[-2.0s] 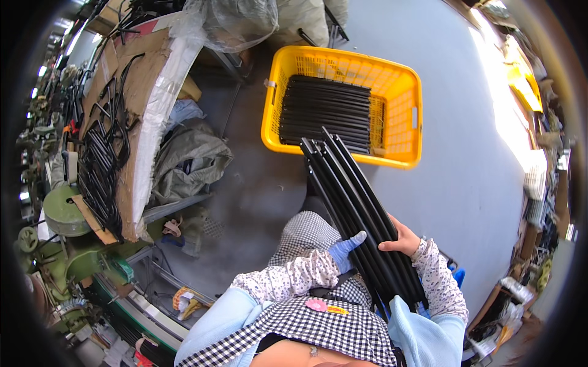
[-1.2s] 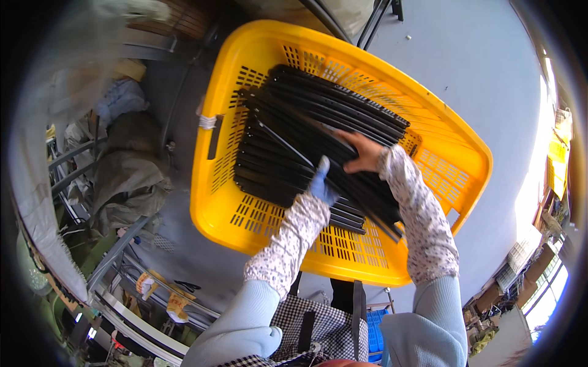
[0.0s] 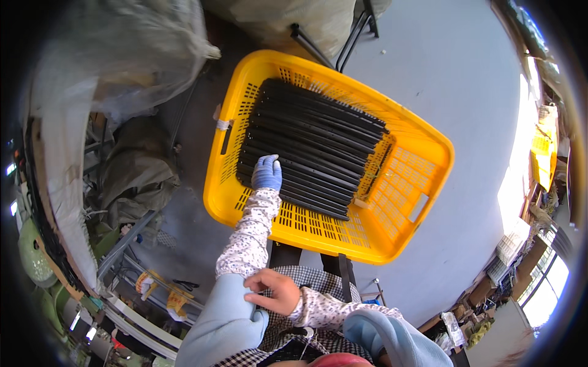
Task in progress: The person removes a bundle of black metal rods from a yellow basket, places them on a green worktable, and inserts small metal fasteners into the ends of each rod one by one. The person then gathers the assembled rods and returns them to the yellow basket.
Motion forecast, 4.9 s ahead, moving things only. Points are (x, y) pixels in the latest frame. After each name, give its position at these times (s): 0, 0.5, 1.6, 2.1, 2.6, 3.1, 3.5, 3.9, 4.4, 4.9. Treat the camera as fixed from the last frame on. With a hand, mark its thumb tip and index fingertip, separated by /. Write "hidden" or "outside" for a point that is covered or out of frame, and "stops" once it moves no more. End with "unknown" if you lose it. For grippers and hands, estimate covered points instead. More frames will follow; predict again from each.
left hand: (277, 161)/(275, 156) (174, 226)/(174, 223) (218, 328)/(218, 324) (237, 352)/(235, 350) (244, 357)/(241, 357) (249, 360)/(246, 361) (261, 359)/(259, 357) (262, 329)/(263, 325) (228, 318)/(231, 314) (199, 339)/(201, 336)
right hand: (248, 299)/(248, 285) outside (248, 351)/(245, 341) (342, 195)/(349, 179) (339, 157)/(341, 139) (345, 163)/(342, 151) (337, 216)/(343, 211) (332, 201)/(354, 194) (184, 295)/(184, 286) (155, 313)/(154, 307)

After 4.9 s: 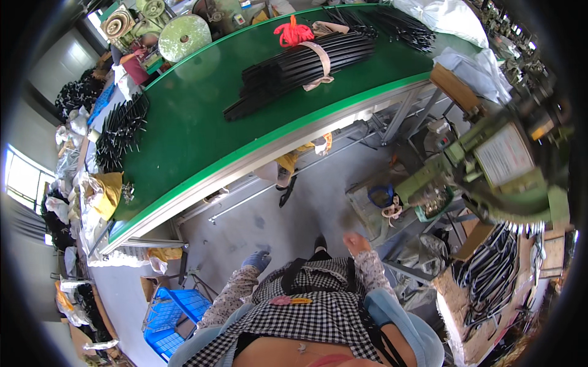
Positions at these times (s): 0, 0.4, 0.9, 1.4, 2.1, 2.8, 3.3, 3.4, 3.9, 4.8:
large bundle of black metal rods: (303, 66) (303, 66) (303, 66) (313, 68) (302, 81) (290, 87) (271, 99) (265, 102) (212, 115) (199, 93)
beige cloth strap: (323, 61) (323, 61) (323, 61) (323, 61) (310, 76) (307, 76) (286, 91) (281, 95) (217, 115) (205, 101)
left hand: (269, 257)/(265, 251) (263, 178)/(260, 172) (270, 94)/(271, 87) (234, 101)/(230, 95) (215, 139)/(217, 145) (224, 125)/(225, 132) (201, 135)/(204, 140) (192, 135)/(196, 139) (179, 133)/(170, 126) (185, 97)/(182, 91)
right hand: (342, 240)/(343, 236) (323, 162)/(324, 160) (332, 127)/(335, 126) (396, 54)/(392, 60) (376, 50)/(367, 57) (350, 49)/(345, 56) (346, 66)/(345, 65) (345, 70)/(345, 69) (291, 73)/(289, 80) (225, 76)/(227, 67)

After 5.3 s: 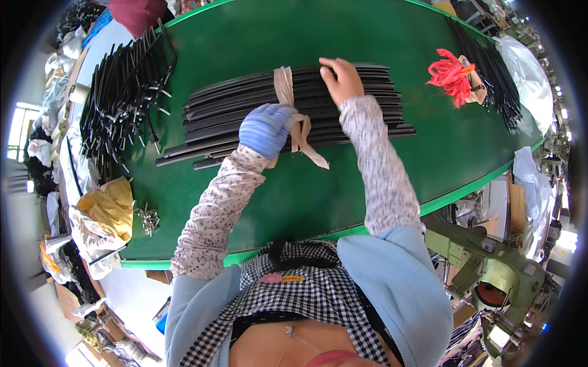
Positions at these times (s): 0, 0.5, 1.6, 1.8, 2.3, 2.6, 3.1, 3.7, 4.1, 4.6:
large bundle of black metal rods: (289, 110) (308, 119) (308, 119) (308, 119) (308, 119) (308, 119) (308, 119) (308, 119) (307, 129) (300, 131)
beige cloth strap: (292, 121) (298, 124) (296, 125) (297, 128) (297, 140) (308, 82) (286, 62) (279, 44) (263, 53) (263, 53)
left hand: (292, 122)/(291, 112) (67, 112)/(104, 70) (264, 123)/(277, 147) (262, 150)/(276, 170) (282, 190)/(289, 188) (233, 163)/(214, 137) (296, 157)/(297, 140) (224, 48)/(223, 43) (259, 141)/(258, 123) (278, 207)/(264, 175)
right hand: (320, 73)/(321, 67) (308, 124)/(310, 128) (293, 116)/(305, 117) (288, 115)/(300, 115) (289, 107)/(299, 108) (324, 1)/(318, 6) unknown

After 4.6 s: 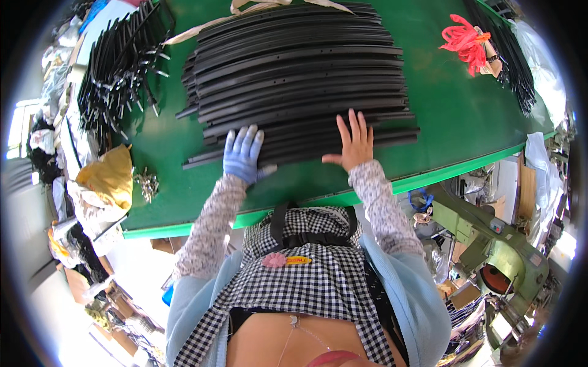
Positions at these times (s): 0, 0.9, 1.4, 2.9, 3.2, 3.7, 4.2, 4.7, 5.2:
large bundle of black metal rods: (299, 84) (295, 101) stops
black metal rod: (303, 154) (303, 154) (304, 155) (373, 169) (377, 183) (394, 181) (397, 159) (330, 181) (300, 174)
black metal rod: hidden hidden hidden (308, 168) (319, 160) (324, 166) (200, 168) (251, 196) (293, 167)
left hand: (276, 165)/(261, 131) (254, 189)/(240, 170) (213, 189)/(196, 163) (270, 192)/(257, 171) (279, 174)/(281, 151) (284, 185)/(284, 166) (253, 170)/(240, 160) (316, 182)/(326, 178) (328, 215)/(324, 211)
right hand: (323, 157)/(339, 114) (349, 170)/(357, 148) (316, 162)/(316, 140) (413, 156)/(400, 152) (426, 176)/(417, 172) (445, 181)/(436, 174) (459, 152)/(450, 147) (285, 188)/(284, 153) (283, 177)/(268, 166)

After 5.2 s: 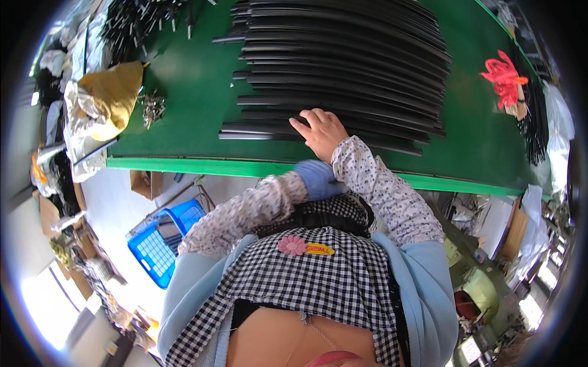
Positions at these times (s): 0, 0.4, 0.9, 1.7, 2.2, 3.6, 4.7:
black metal rod: (322, 140) (333, 145) hidden hidden hidden hidden hidden
black metal rod: (317, 131) (334, 137) hidden hidden hidden hidden hidden
black metal rod: hidden hidden (328, 163) (490, 131) (333, 148) (324, 145) hidden
handful of black metal rods: hidden hidden hidden hidden (344, 103) (354, 110) (382, 138)
left hand: (343, 186)/(337, 183) (257, 113)/(264, 93) (262, 148)/(259, 130) (294, 160)/(294, 147) (246, 98)/(234, 84) (336, 122)/(319, 84) (346, 161)/(353, 132)
right hand: (307, 137)/(295, 121) (370, 122)/(374, 107) (358, 166)/(364, 153) (485, 135)/(476, 119) (330, 144)/(326, 128) (382, 117)/(367, 116) (395, 130)/(386, 121)

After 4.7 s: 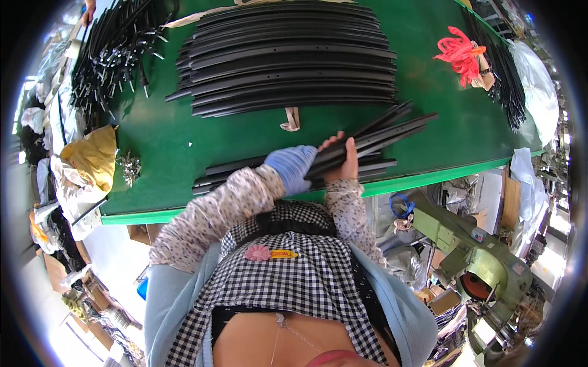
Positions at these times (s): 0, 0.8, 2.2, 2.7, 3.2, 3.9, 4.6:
handful of black metal rods: (340, 151) (283, 139) (282, 139) hidden hidden hidden hidden
small metal fasteners: hidden hidden (132, 169) (147, 170) (176, 189) (134, 158) (225, 205)
left hand: (308, 182)/(310, 152) (226, 185)/(214, 169) (193, 145)/(184, 134) (157, 166)/(158, 163) (181, 192)/(182, 182) (132, 156)/(131, 148) (227, 211)/(225, 205)
right hand: (351, 140)/(340, 134) (307, 146)/(293, 123) (325, 148)/(338, 118) (224, 185)/(224, 178) (195, 181)/(196, 178) (220, 197)/(220, 190) (235, 205)/(235, 205)

